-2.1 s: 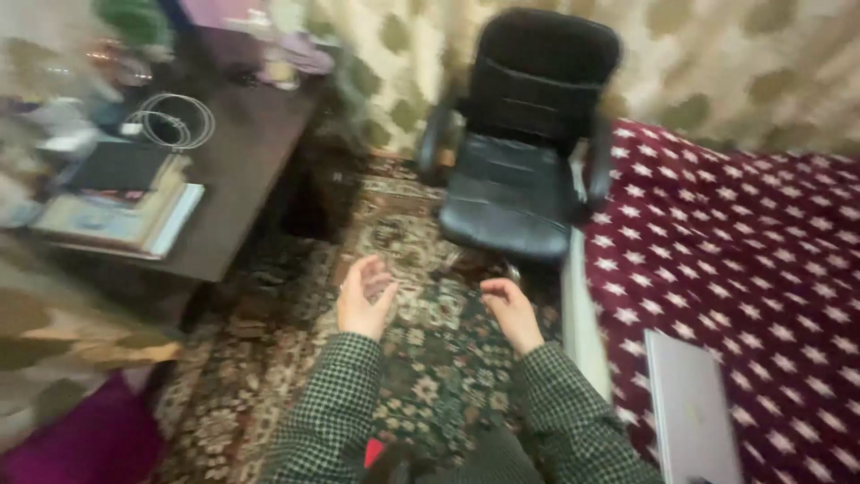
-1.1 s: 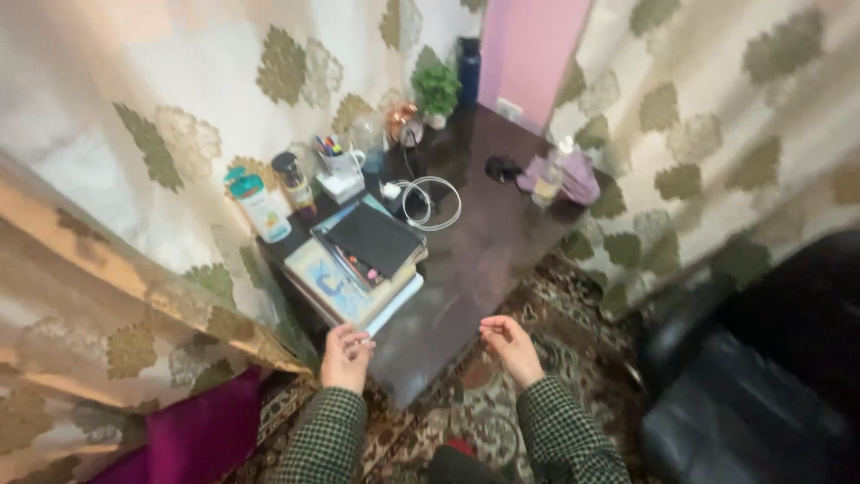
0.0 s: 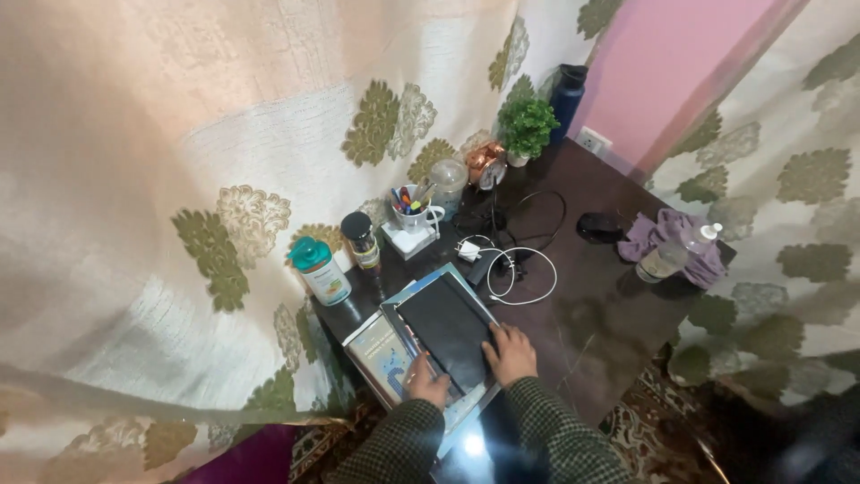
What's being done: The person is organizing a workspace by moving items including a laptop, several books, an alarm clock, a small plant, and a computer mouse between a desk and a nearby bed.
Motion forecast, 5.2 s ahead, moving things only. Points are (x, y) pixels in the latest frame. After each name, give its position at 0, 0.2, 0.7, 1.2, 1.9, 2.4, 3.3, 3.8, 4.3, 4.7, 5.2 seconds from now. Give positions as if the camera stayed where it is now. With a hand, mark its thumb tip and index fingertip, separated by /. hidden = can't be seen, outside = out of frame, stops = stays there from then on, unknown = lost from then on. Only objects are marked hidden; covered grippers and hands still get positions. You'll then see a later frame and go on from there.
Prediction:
stack of notebooks with black cover on top: (445, 329) (445, 332) (476, 359) (599, 461) outside outside outside outside outside stops
left hand: (443, 376)/(422, 354) (440, 373)/(402, 363) (463, 375)/(422, 367) (558, 464)/(536, 435) outside outside outside outside outside outside outside
right hand: (484, 344)/(492, 323) (486, 327)/(504, 311) (503, 367)/(515, 374) outside outside outside outside outside outside outside outside

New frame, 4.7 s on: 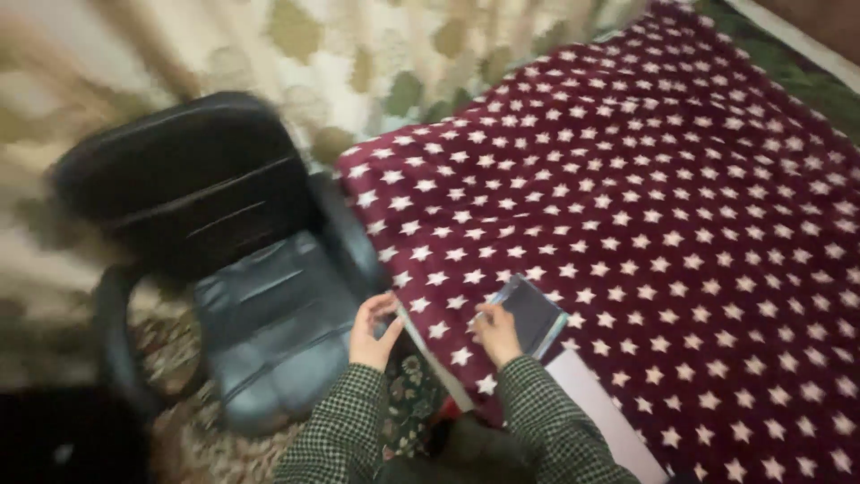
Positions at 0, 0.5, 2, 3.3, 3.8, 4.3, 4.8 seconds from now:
left hand: (401, 321)/(386, 297) outside outside outside outside outside outside
right hand: (478, 321)/(479, 311) (311, 457)/(308, 441) outside outside outside outside outside

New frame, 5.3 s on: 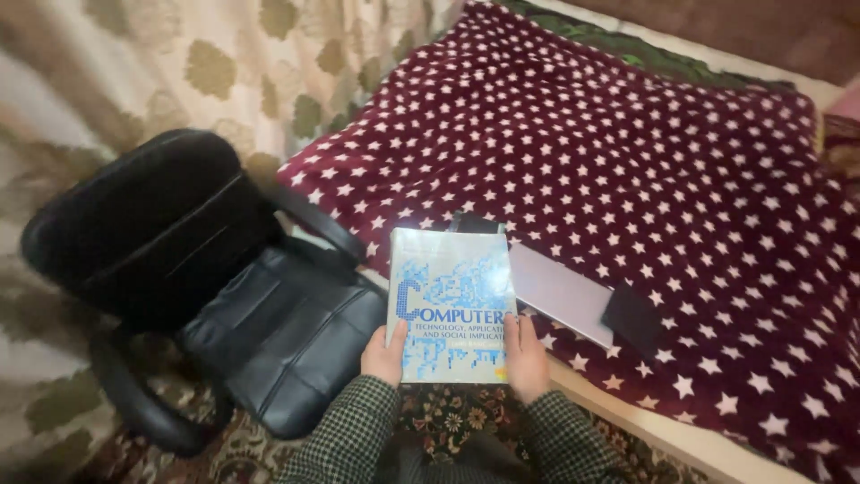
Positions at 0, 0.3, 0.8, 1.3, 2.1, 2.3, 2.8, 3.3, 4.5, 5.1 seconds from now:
Computers textbook: (451, 307) (469, 287) (482, 268) (483, 246) (485, 228) stops
left hand: (402, 322)/(401, 327) (425, 290)/(425, 305) (449, 257)/(444, 273) (459, 234)/(452, 245) (425, 227)/(420, 215) (408, 213)/(399, 201) (327, 320)/(303, 309) outside outside outside
right hand: (510, 317)/(503, 327) (523, 297)/(520, 308) (523, 271)/(521, 287) (519, 254)/(517, 268) (479, 235)/(475, 237) (457, 228)/(451, 227) (396, 278)/(384, 271) (295, 396)/(289, 395) outside outside

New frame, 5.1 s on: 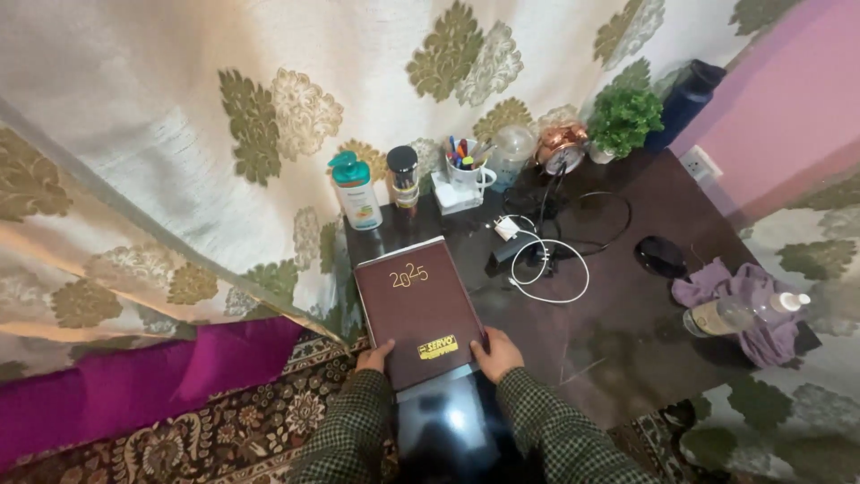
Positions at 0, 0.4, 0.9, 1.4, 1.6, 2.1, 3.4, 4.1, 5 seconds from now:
maroon 2025 diary: (418, 313) (436, 310) (538, 382) outside outside outside outside outside hidden
left hand: (399, 337)/(378, 349) (416, 320)/(403, 320) (481, 371)/(472, 375) outside outside outside outside outside outside
right hand: (470, 339)/(482, 327) (493, 328)/(501, 330) (614, 432)/(596, 427) outside outside outside outside outside outside

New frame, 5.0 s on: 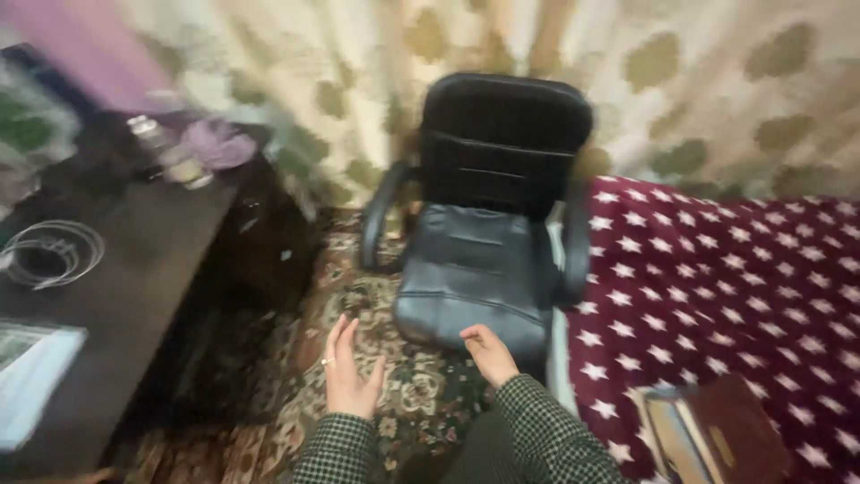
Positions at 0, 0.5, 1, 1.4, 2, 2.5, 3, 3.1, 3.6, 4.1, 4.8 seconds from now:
white and green chemistry study booklets: (27, 379) (27, 379) (27, 379) (27, 379) (36, 372) (14, 380) (57, 395) (58, 393) (109, 339) (290, 317) (487, 300)
left hand: (379, 357)/(357, 322) (165, 479)/(120, 470) (32, 450)/outside (4, 435)/outside (68, 397)/(71, 418) outside (32, 442)/(52, 448) (31, 441)/(47, 443) (72, 387)/(87, 377) (241, 337)/(243, 326) (440, 285)/(447, 281)
right hand: (469, 340)/(462, 340) (288, 382)/(284, 383) (160, 345)/(159, 338) (99, 343)/(105, 331) (93, 345)/(103, 318) (68, 359)/(108, 359) (96, 378)/(132, 372) (102, 375)/(140, 369) (157, 335)/(191, 313) (334, 346)/(358, 325) (506, 349)/(533, 348)

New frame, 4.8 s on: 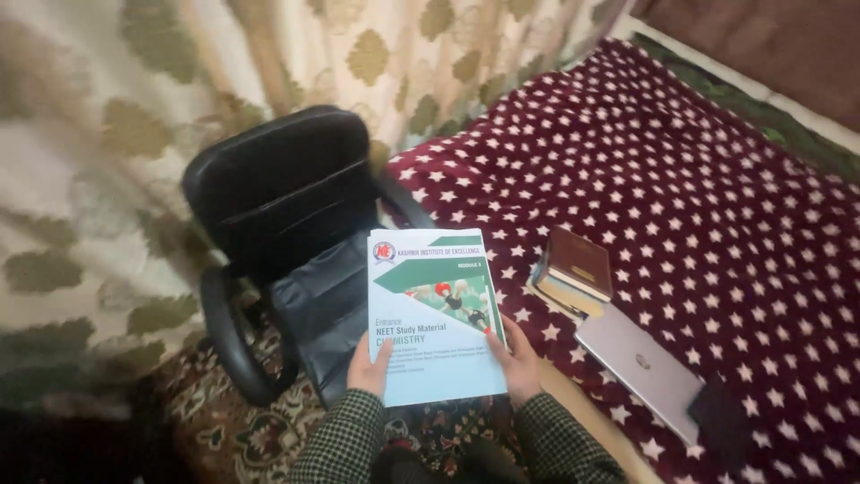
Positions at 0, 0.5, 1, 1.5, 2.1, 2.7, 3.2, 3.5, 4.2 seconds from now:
white and green chemistry study booklets: (434, 316) (527, 272) (591, 244) (583, 265) (591, 261) hidden hidden hidden hidden
left hand: (388, 340)/(383, 331) (483, 280)/(476, 276) (557, 245)/(547, 244) (543, 281)/(531, 279) (457, 293)/(452, 284) outside outside outside outside
right hand: (490, 335)/(496, 317) (577, 297)/(581, 289) (633, 270)/(635, 266) (616, 307)/(621, 313) (563, 306)/(563, 308) (373, 398)/(367, 386) outside outside outside

